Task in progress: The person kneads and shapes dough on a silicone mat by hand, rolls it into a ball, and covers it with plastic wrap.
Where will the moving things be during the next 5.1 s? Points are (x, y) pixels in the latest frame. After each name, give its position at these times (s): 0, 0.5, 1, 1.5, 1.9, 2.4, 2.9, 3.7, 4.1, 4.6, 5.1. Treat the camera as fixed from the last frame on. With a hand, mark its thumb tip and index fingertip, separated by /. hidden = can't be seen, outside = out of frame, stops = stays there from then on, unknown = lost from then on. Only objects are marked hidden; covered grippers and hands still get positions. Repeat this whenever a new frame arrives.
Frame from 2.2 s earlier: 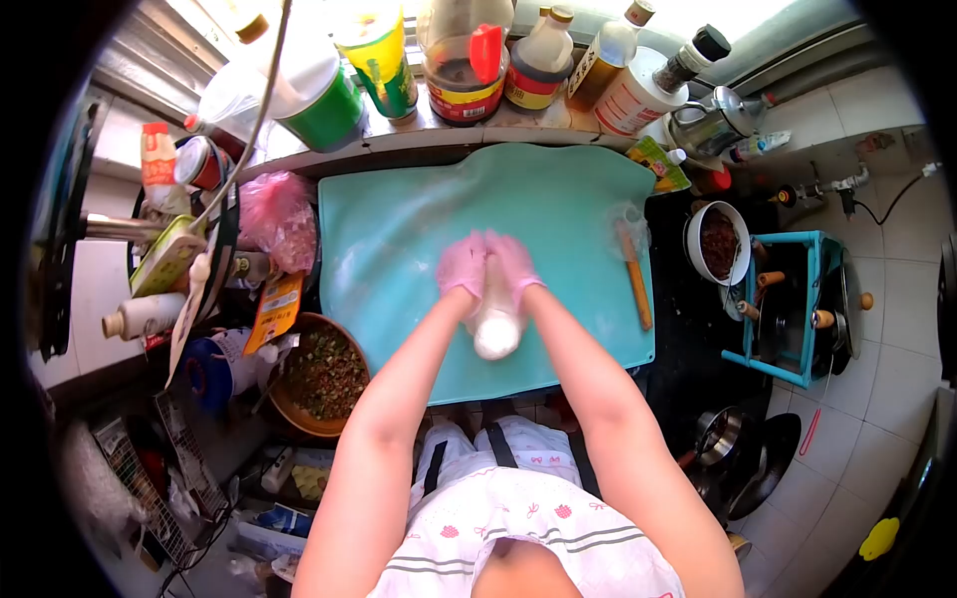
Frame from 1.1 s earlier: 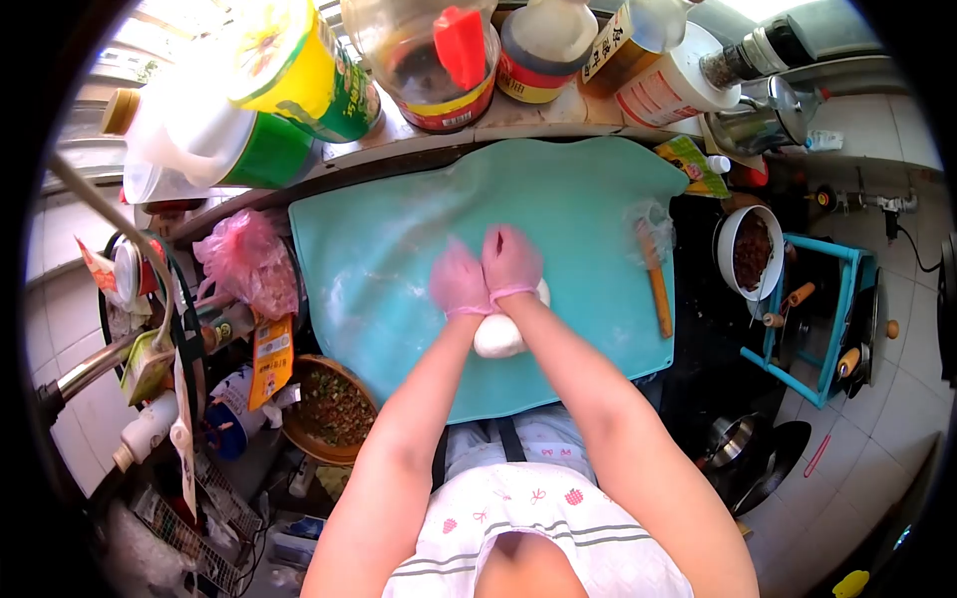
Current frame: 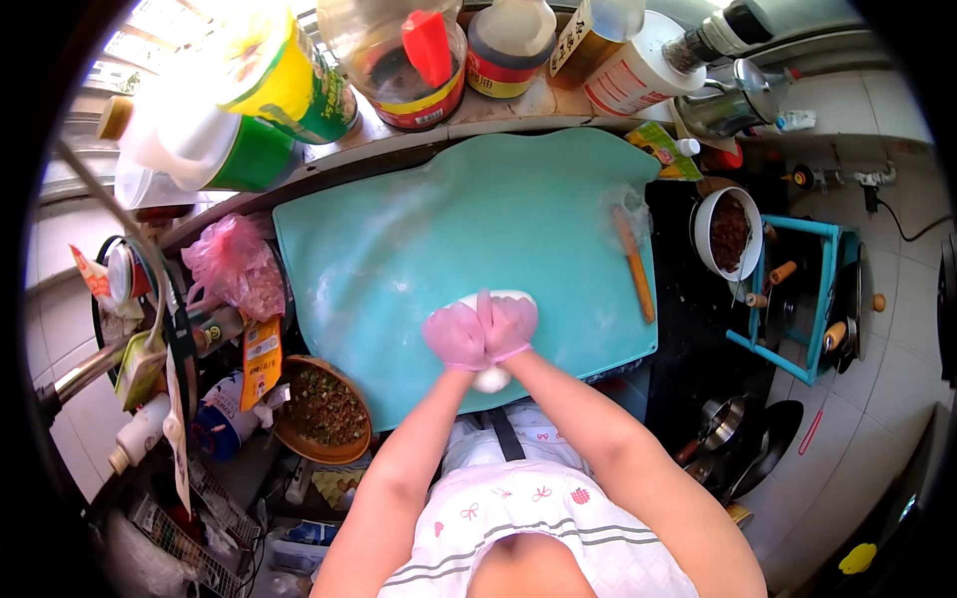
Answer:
white dough: (490, 332) (474, 284) (493, 369) (488, 322) (488, 302) (491, 354) (497, 328) (480, 316) (484, 373) (488, 317) (480, 294)
left hand: (478, 306)/(465, 321) (447, 214)/(449, 235) (503, 344)/(483, 354) (493, 305)/(477, 325) (465, 249)/(456, 262) (480, 324)/(479, 327) (499, 332)/(492, 325) (475, 277)/(467, 270) (501, 383)/(488, 371) (476, 294)/(466, 285) (463, 238)/(459, 229)
right hand: (479, 301)/(487, 314) (461, 209)/(470, 226) (497, 348)/(504, 349) (483, 308)/(492, 313) (468, 237)/(475, 248) (498, 319)/(499, 301) (499, 318)/(505, 318) (477, 259)/(486, 264) (482, 354)/(494, 353) (464, 292)/(472, 289) (457, 232)/(467, 232)

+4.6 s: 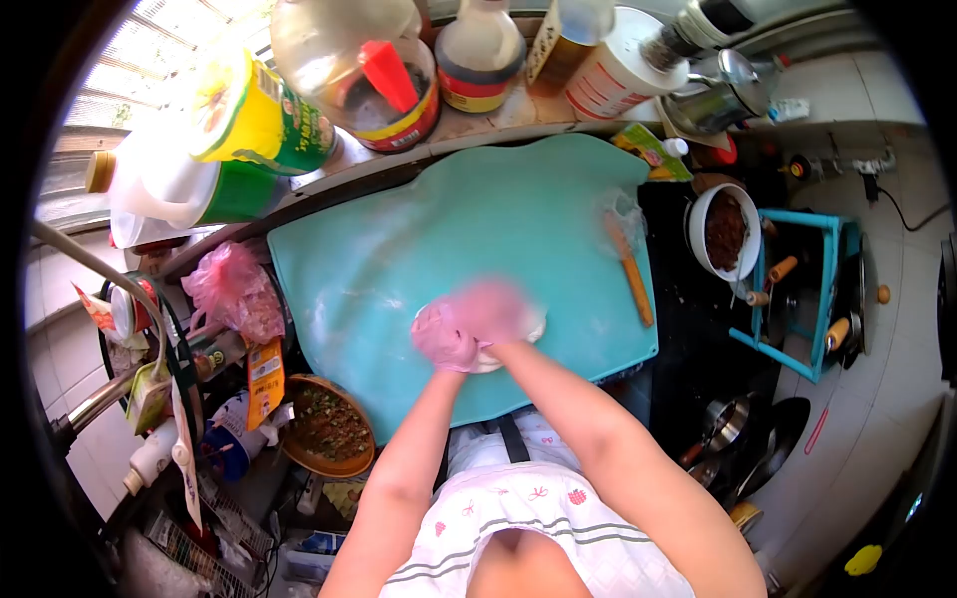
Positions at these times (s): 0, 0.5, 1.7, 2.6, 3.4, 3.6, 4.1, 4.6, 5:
white dough: (481, 332) (472, 310) (475, 319) (510, 322) (495, 382) (496, 384) (480, 336) (483, 368) (480, 362)
left hand: (468, 312)/(458, 302) (451, 257)/(447, 247) (438, 283)/(434, 291) (506, 350)/(500, 336) (491, 346)/(486, 349) (511, 383)/(499, 381) (462, 272)/(447, 272) (461, 312)/(454, 299) (487, 357)/(474, 374)
right hand: (458, 308)/(466, 304) (447, 250)/(457, 248) (456, 271)/(464, 280) (523, 303)/(532, 283) (490, 326)/(491, 345) (498, 391)/(499, 376) (464, 260)/(476, 271) (495, 313)/(497, 327) (486, 361)/(497, 372)

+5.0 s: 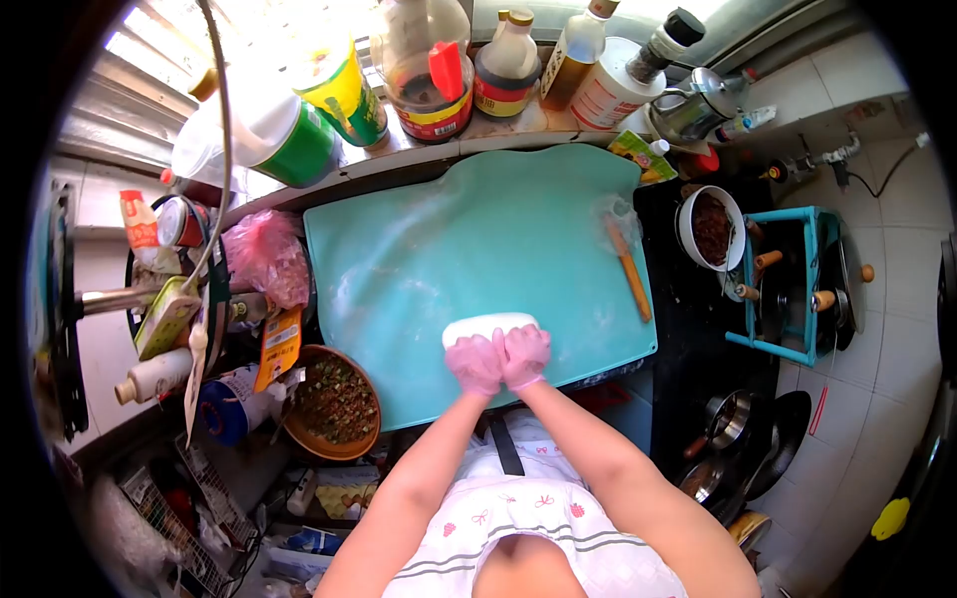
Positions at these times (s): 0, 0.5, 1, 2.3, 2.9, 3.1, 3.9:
white dough: (492, 338) (488, 300) (494, 311) (489, 296) (492, 328) (488, 298) (485, 294)
left hand: (498, 333)/(485, 350) (489, 245)/(474, 263) (470, 251)/(476, 271) (473, 249)/(466, 261) (502, 332)/(487, 329) (493, 288)/(481, 289) (468, 232)/(471, 254)
right hand: (497, 335)/(507, 348) (492, 247)/(501, 260) (493, 266)/(494, 274) (480, 255)/(485, 256) (494, 343)/(502, 333) (488, 289)/(495, 285) (482, 266)/(497, 272)

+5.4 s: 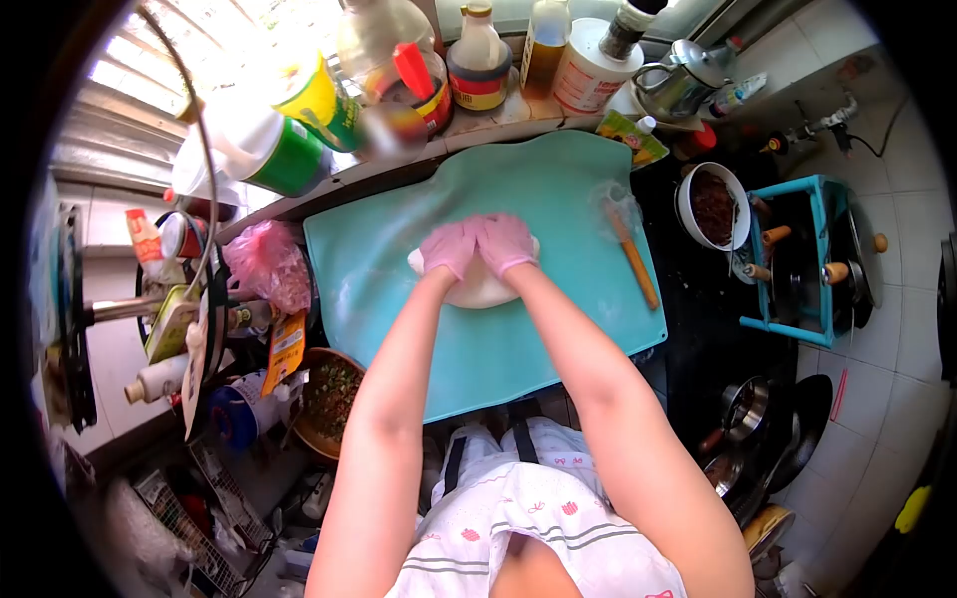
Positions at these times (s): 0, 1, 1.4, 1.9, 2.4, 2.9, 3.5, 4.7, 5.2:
white dough: (476, 269) (469, 239) (472, 246) (481, 315) (474, 274) (474, 268) (494, 315) (477, 312) (467, 318)
left hand: (466, 223)/(467, 232) (471, 218)/(466, 232) (467, 191)/(465, 214) (488, 306)/(484, 317) (482, 265)/(468, 272) (381, 228)/(395, 232) (478, 258)/(461, 234) (453, 252)/(448, 261) (445, 254)/(454, 266)
right hand: (474, 223)/(480, 228) (476, 205)/(485, 225) (475, 188)/(483, 200) (496, 316)/(504, 316) (472, 266)/(482, 269) (510, 192)/(493, 197) (524, 362)/(539, 344) (461, 239)/(466, 250) (451, 249)/(463, 266)

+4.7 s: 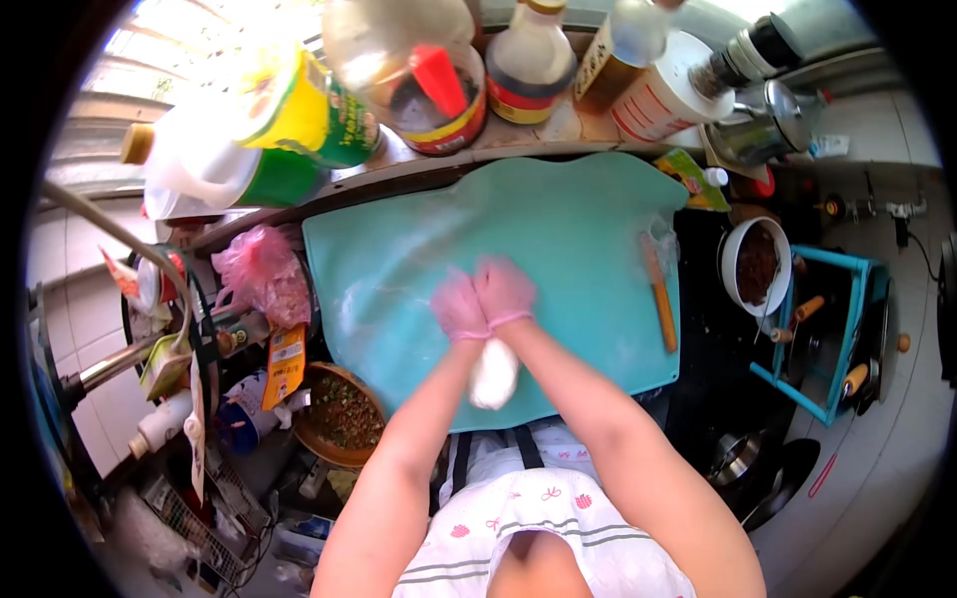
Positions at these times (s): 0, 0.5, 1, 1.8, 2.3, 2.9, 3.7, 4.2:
white dough: (490, 347) (479, 354) (491, 373) (485, 321) (499, 372) (492, 322) (501, 369) (500, 316)
left hand: (470, 274)/(463, 280) (461, 285)/(470, 293) (488, 354)/(478, 356) (465, 258)/(463, 266) (501, 371)/(492, 373) (473, 270)/(470, 276) (504, 366)/(489, 368) (476, 277)/(470, 284)
right hand: (480, 264)/(485, 275) (469, 281)/(480, 295) (486, 355)/(497, 353) (473, 244)/(472, 267) (492, 368)/(505, 363) (485, 259)/(496, 263) (499, 357)/(511, 360) (489, 272)/(497, 271)

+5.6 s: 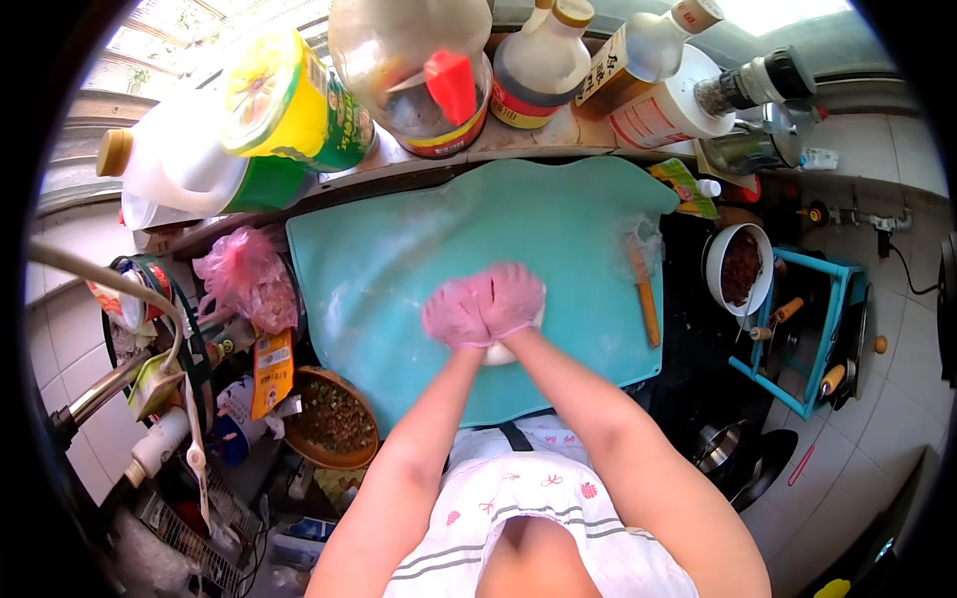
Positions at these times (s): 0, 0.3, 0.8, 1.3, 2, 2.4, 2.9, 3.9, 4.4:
white dough: (492, 318) (491, 309) (490, 344) (495, 321) (487, 303) (497, 353) (493, 302) (498, 351) (493, 303)
left hand: (474, 285)/(463, 290) (473, 251)/(462, 258) (470, 297)/(469, 308) (488, 304)/(471, 311) (474, 238)/(469, 236) (481, 327)/(475, 336) (483, 270)/(471, 276) (486, 319)/(474, 327) (489, 280)/(474, 285)
right hand: (478, 282)/(489, 276) (479, 253)/(486, 257) (484, 313)/(491, 318) (487, 310)/(494, 298) (488, 247)/(491, 238) (500, 338)/(502, 329) (487, 276)/(489, 264) (498, 334)/(509, 337) (490, 276)/(499, 271)

